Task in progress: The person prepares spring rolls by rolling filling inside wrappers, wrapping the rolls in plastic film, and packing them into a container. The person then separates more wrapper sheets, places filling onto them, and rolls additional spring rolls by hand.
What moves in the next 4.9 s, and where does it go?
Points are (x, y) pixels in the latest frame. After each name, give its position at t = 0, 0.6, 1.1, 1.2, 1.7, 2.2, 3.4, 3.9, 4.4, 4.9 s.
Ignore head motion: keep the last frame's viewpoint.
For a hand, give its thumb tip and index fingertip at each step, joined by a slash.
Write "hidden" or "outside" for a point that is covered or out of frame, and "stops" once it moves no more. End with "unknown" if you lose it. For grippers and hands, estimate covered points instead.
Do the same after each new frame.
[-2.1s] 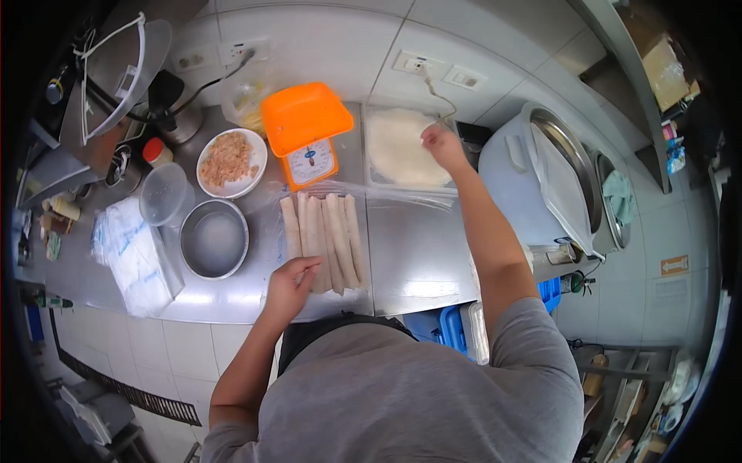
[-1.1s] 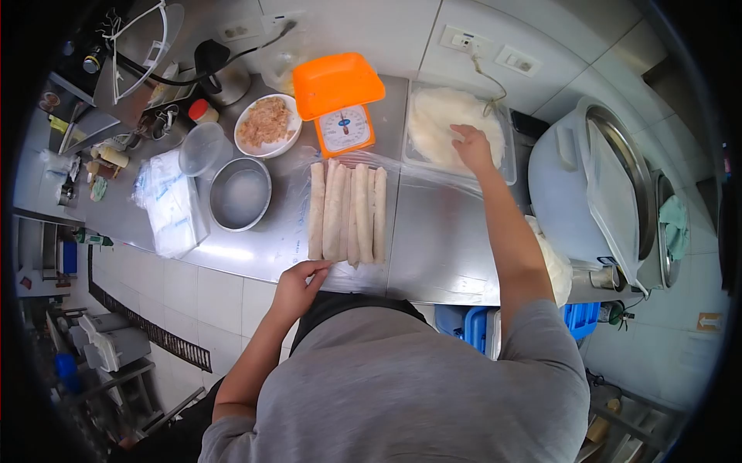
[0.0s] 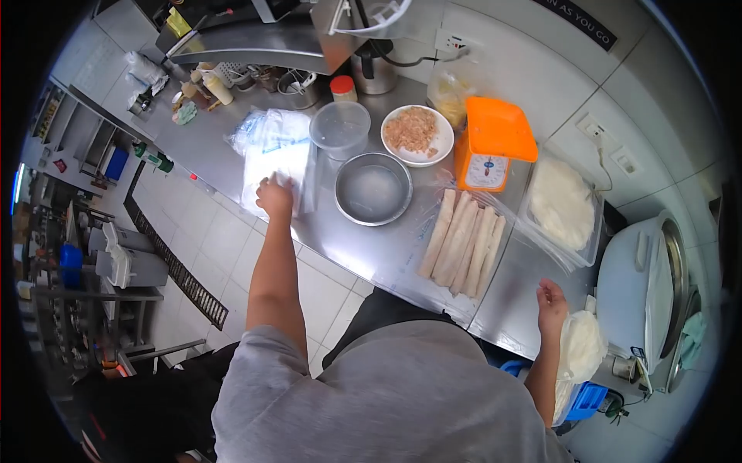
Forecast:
clear plastic sheet: (278, 174) (339, 152) (544, 275) (549, 287) (554, 274) (585, 307) (528, 297) (533, 304) stops
clear plastic sheet: hidden hidden hidden hidden (535, 233) (563, 190) (574, 239) stops
spring roll: (452, 241) (452, 241) (452, 241) (452, 241) (452, 241) (452, 241) (452, 241) (458, 234) (510, 267) (527, 317)
left hand: (288, 182)/(276, 176) (368, 166)/(372, 134) (513, 203)/(527, 212) (540, 256)/(542, 254) (547, 199)/(537, 206) (590, 176)/(576, 141) (504, 300)/(520, 280) (471, 249)/(461, 228) (518, 287)/(516, 270) (509, 317)/(523, 310)
right hand: (540, 290)/(544, 281) (453, 251)/(469, 216) (573, 286)/(571, 279) (578, 296)/(574, 292) (593, 293)/(591, 288) (612, 335)/(606, 327) (538, 343)/(543, 332) (548, 333)/(552, 328) (572, 316)/(570, 300) (542, 329)/(544, 321)

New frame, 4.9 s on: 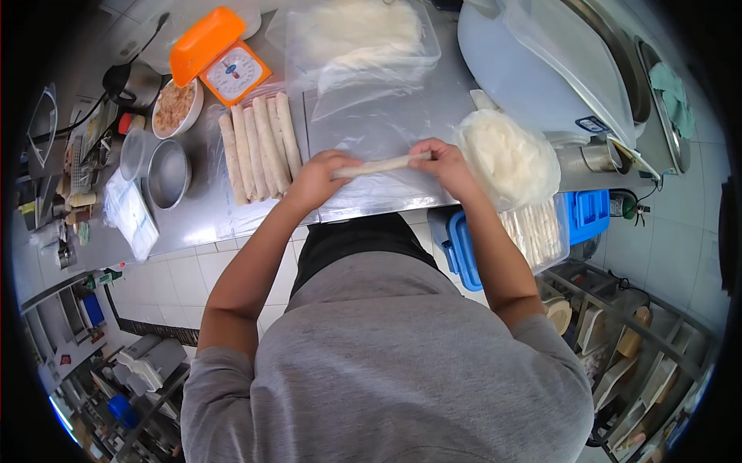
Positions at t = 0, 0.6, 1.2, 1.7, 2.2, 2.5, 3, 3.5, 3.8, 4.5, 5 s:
clear plastic sheet: (371, 145) (369, 148) (366, 131) (359, 140) (353, 137) (353, 137) (353, 137) (365, 134) (363, 128) (345, 136) (351, 131)
spring roll: (380, 166) (373, 176) (373, 160) (359, 188) (353, 190) (353, 190) (353, 190) (375, 190) (371, 164) (347, 184) (359, 181)
spring roll: (269, 145) (269, 145) (269, 145) (269, 145) (267, 136) (256, 124) (360, 158) (375, 177) (372, 158) (345, 174) (358, 170)
spring roll: (243, 153) (243, 153) (243, 153) (243, 153) (243, 153) (243, 153) (243, 153) (243, 153) (243, 153) (233, 163) (161, 121)
left hand: (347, 182)/(357, 163) (332, 204)/(329, 199) (340, 163)/(343, 153) (319, 125)/(309, 112) (287, 155)/(264, 154) (254, 150)/(248, 151) (328, 180)/(339, 158) (342, 204)/(352, 177) (339, 158)/(340, 147) (252, 121)/(243, 106) (261, 125)/(261, 84)
right hand: (413, 167)/(412, 155) (430, 193)/(429, 189) (405, 168)/(399, 153) (408, 187)/(396, 173) (406, 183)/(401, 162) (377, 167)/(374, 148) (401, 128)/(387, 121) (412, 184)/(409, 174) (410, 155)/(407, 137) (380, 170)/(373, 149) (372, 153)/(371, 112)

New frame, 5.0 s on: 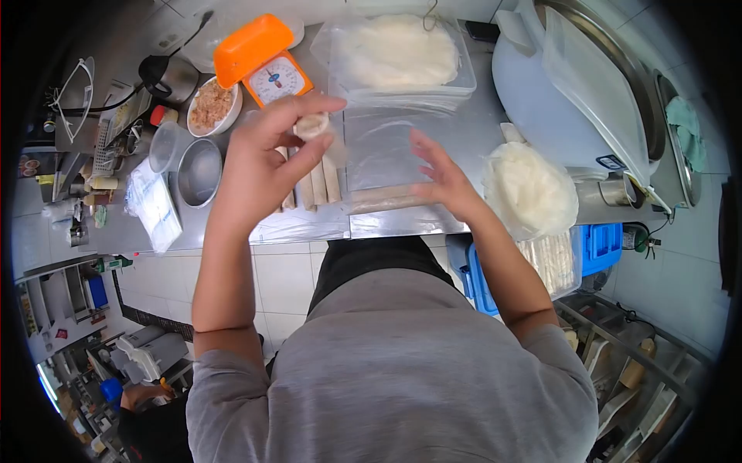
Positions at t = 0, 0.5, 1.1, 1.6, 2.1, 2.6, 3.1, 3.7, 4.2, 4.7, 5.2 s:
clear plastic sheet: (392, 160) (392, 160) (404, 147) (407, 156) (424, 190) (542, 279) (549, 261) hidden hidden hidden hidden
clear plastic sheet: (388, 67) (388, 67) (388, 67) (388, 67) (388, 67) (388, 67) (388, 67) (388, 67) (378, 119) (424, 92) (415, 74)
spring roll: (392, 204) (392, 204) (403, 171) (406, 162) (424, 191) (538, 278) (547, 261) hidden hidden hidden hidden
spring roll: (392, 193) (392, 193) (403, 167) (407, 157) (426, 191) (540, 279) (548, 261) hidden hidden hidden hidden
spring roll: (319, 133) (411, 181) (417, 162) (424, 147) (499, 213) (551, 280) (553, 262) hidden hidden hidden hidden
left hand: (324, 141)/(328, 102) (363, 191)/(373, 177) (366, 162)/(366, 151) (368, 164)/(373, 149) (369, 180)/(380, 169) (426, 211)/(429, 203) (382, 209)/(384, 197) (309, 213)/(311, 201) (330, 96)/(338, 99) (366, 29)/(364, 41) (352, 52)/(348, 79)
right hand: (414, 178)/(414, 139) (437, 176)/(434, 166) (437, 166)/(431, 150) (430, 157)/(418, 141) (422, 204)/(416, 183) (536, 294)/(538, 287) (544, 266)/(557, 257) (360, 106)/(357, 120) (380, 146)/(374, 150) (462, 208)/(464, 205) (444, 97)/(487, 67)

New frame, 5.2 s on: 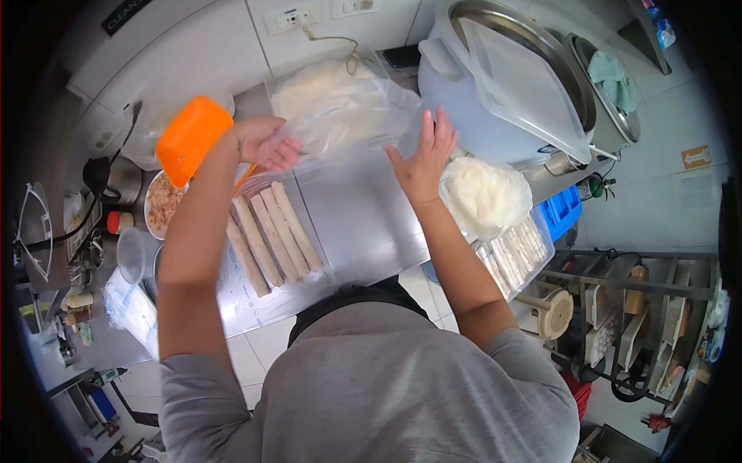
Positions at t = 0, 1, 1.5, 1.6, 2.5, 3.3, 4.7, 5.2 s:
clear plastic sheet: (350, 122) (366, 198) (380, 211) (376, 210) (365, 212) (365, 212) (361, 201) (362, 209)
spring roll: (246, 257) (246, 257) (246, 257) (246, 257) (242, 251) (391, 239) (379, 242) (386, 245)
left hand: (293, 123)/(296, 150) (362, 219)/(348, 189) (359, 223)/(338, 205) (354, 233)/(335, 211) (243, 245)/(225, 246) (362, 264)/(367, 242) (360, 253)/(356, 245) (368, 259)/(373, 240)
right hand: (391, 147)/(427, 112) (411, 222)/(401, 221) (423, 226)/(419, 220) (422, 234)/(429, 219) (388, 166)/(392, 147) (421, 220)/(419, 212) (408, 239)/(400, 230) (406, 245)/(398, 234)

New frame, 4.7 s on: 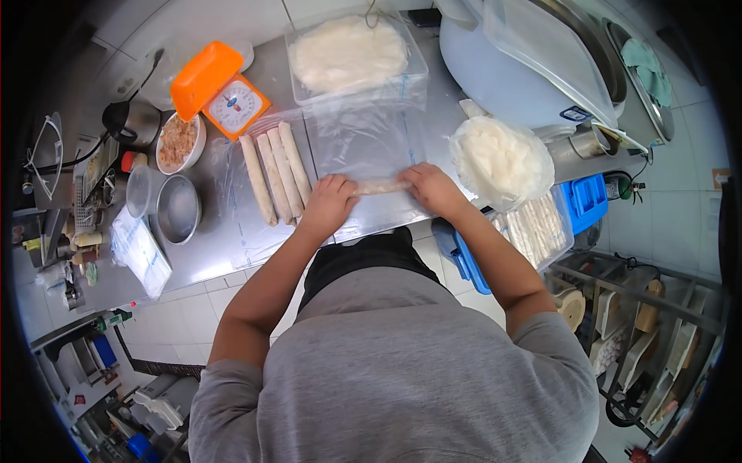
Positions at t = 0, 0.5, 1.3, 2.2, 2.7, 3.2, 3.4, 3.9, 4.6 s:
spring roll: (378, 186) (384, 191) (364, 197) (385, 196) (372, 190) (363, 194) stops
spring roll: (259, 179) (259, 179) (256, 173) (385, 184) (371, 183) (359, 184) (359, 184) (359, 184) (366, 186)
spring roll: (275, 177) (275, 177) (275, 177) (275, 177) (275, 177) (277, 174) (274, 160) (379, 167) (367, 172)
left hand: (357, 197)/(354, 188) (366, 206)/(373, 186) (264, 174)/(254, 173) (363, 204)/(366, 185) (347, 170)/(366, 152) (285, 172)/(273, 171) (283, 157)/(280, 155) (366, 171)/(375, 158) (344, 179)/(346, 165)
right hand: (411, 190)/(403, 179) (408, 196)/(400, 183) (399, 175)/(395, 154) (409, 197)/(407, 184) (378, 199)/(371, 176) (384, 177)/(380, 157) (378, 160)/(377, 141) (402, 160)/(400, 154) (399, 166)/(396, 157)

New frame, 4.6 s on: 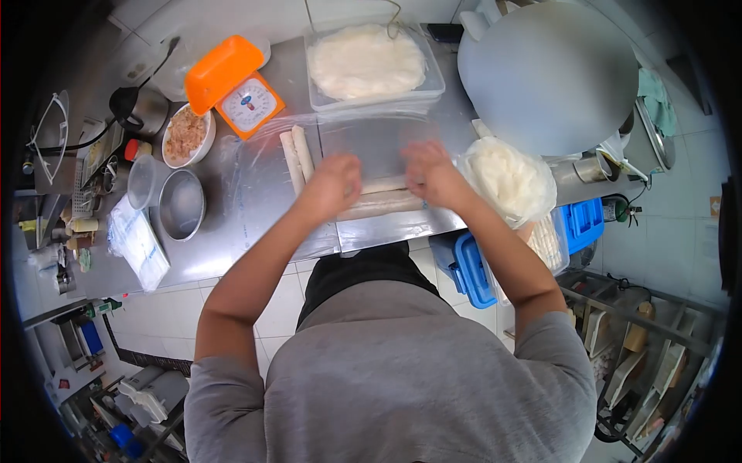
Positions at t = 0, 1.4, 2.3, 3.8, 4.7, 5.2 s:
clear plastic sheet: (380, 168) (384, 237) (552, 253) hidden hidden hidden
spring roll: (380, 210) (378, 236) (548, 251) hidden hidden hidden
spring roll: (380, 199) (386, 240) (552, 253) hidden hidden hidden
spring roll: (380, 185) (382, 234) (546, 250) hidden hidden hidden
thin round spring roll wrapper: (366, 63) (366, 63) (366, 63) (366, 63) (350, 60) (330, 43)
left hand: (357, 189)/(360, 176) (364, 217)/(371, 210) (429, 304)/(425, 295) (224, 266)/(228, 256) (255, 203)/(260, 193) (302, 136)/(302, 122)
right hand: (411, 181)/(409, 172) (382, 257)/(393, 230) (543, 272)/(549, 258) (305, 92)/(311, 72) (361, 47)/(361, 44) (351, 5)/(347, 2)

